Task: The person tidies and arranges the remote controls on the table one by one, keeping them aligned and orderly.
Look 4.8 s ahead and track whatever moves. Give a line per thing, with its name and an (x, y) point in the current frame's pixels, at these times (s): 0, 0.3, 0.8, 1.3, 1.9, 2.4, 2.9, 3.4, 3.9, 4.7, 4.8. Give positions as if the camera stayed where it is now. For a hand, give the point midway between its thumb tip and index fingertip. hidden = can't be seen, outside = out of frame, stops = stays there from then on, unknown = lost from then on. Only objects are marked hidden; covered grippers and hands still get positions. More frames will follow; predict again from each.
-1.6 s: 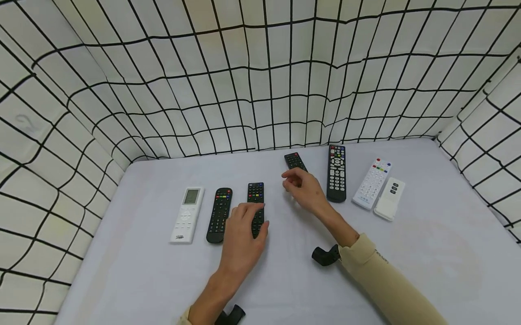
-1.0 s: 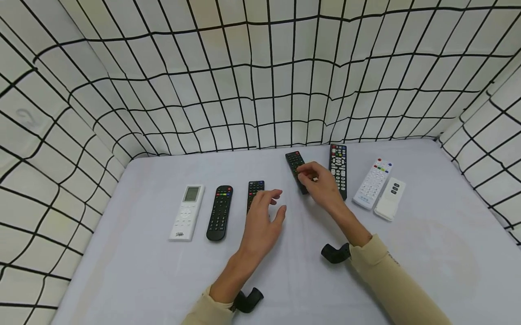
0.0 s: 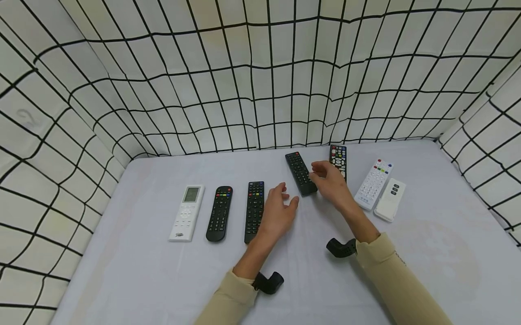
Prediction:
short black remote with dark buttons: (301, 173) (301, 173) (299, 178) (296, 184) (294, 192) (297, 198) (296, 203) (295, 205) (292, 208) stops
left hand: (281, 190) (279, 187) (284, 187) (281, 192) (280, 201) (282, 208) (282, 214) (280, 217) stops
right hand: (302, 169) (302, 171) (299, 180) (295, 187) (293, 196) (295, 203) (295, 207) (293, 210) (290, 213) stops

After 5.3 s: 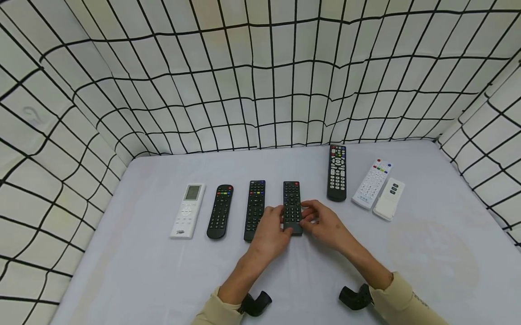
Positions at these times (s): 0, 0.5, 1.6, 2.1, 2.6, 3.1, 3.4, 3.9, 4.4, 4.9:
long black remote with white buttons: (337, 172) (337, 172) (337, 172) (337, 172) (337, 172) (337, 173) (336, 172) (334, 176) (333, 178) (329, 184)
left hand: (278, 218) (278, 217) (280, 207) (297, 203) (305, 199) (313, 194) (315, 191) (314, 188) (316, 193) (314, 200)
right hand: (291, 213) (291, 214) (301, 204) (321, 189) (331, 185) (332, 186) (332, 184) (333, 184) (331, 189) (328, 196)

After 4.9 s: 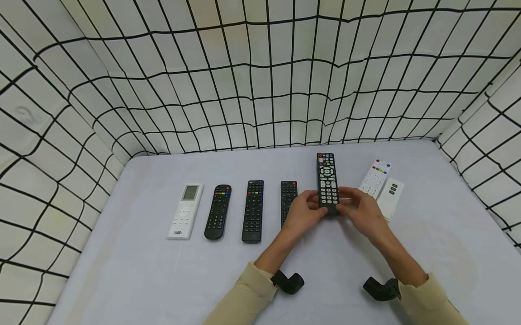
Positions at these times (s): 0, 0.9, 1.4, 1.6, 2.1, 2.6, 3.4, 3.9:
long black remote with white buttons: (327, 184) (326, 197) (325, 203) stops
left hand: (313, 200) (312, 212) (312, 217) (312, 218) (312, 219) (312, 218) (314, 214) (326, 209)
right hand: (327, 196) (327, 212) (326, 216) (326, 216) (325, 217) (325, 218) (329, 212) (358, 192)

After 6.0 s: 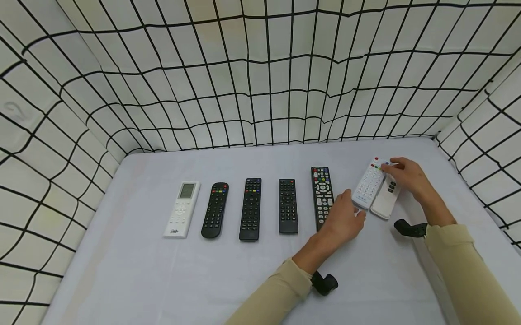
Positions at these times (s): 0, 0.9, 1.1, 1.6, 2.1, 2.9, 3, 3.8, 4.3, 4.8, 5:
white remote with colored buttons: (370, 183) (372, 189) (371, 190) (367, 192) (363, 197) stops
left hand: (346, 202) (355, 211) (356, 213) (355, 216) (355, 221) (353, 224) (353, 224) (357, 226) (375, 224) (384, 217) (385, 214)
right hand: (377, 162) (367, 165) (362, 165) (355, 165) (349, 169) (348, 173) (348, 173) (358, 168) (380, 170) (378, 178) (377, 180)

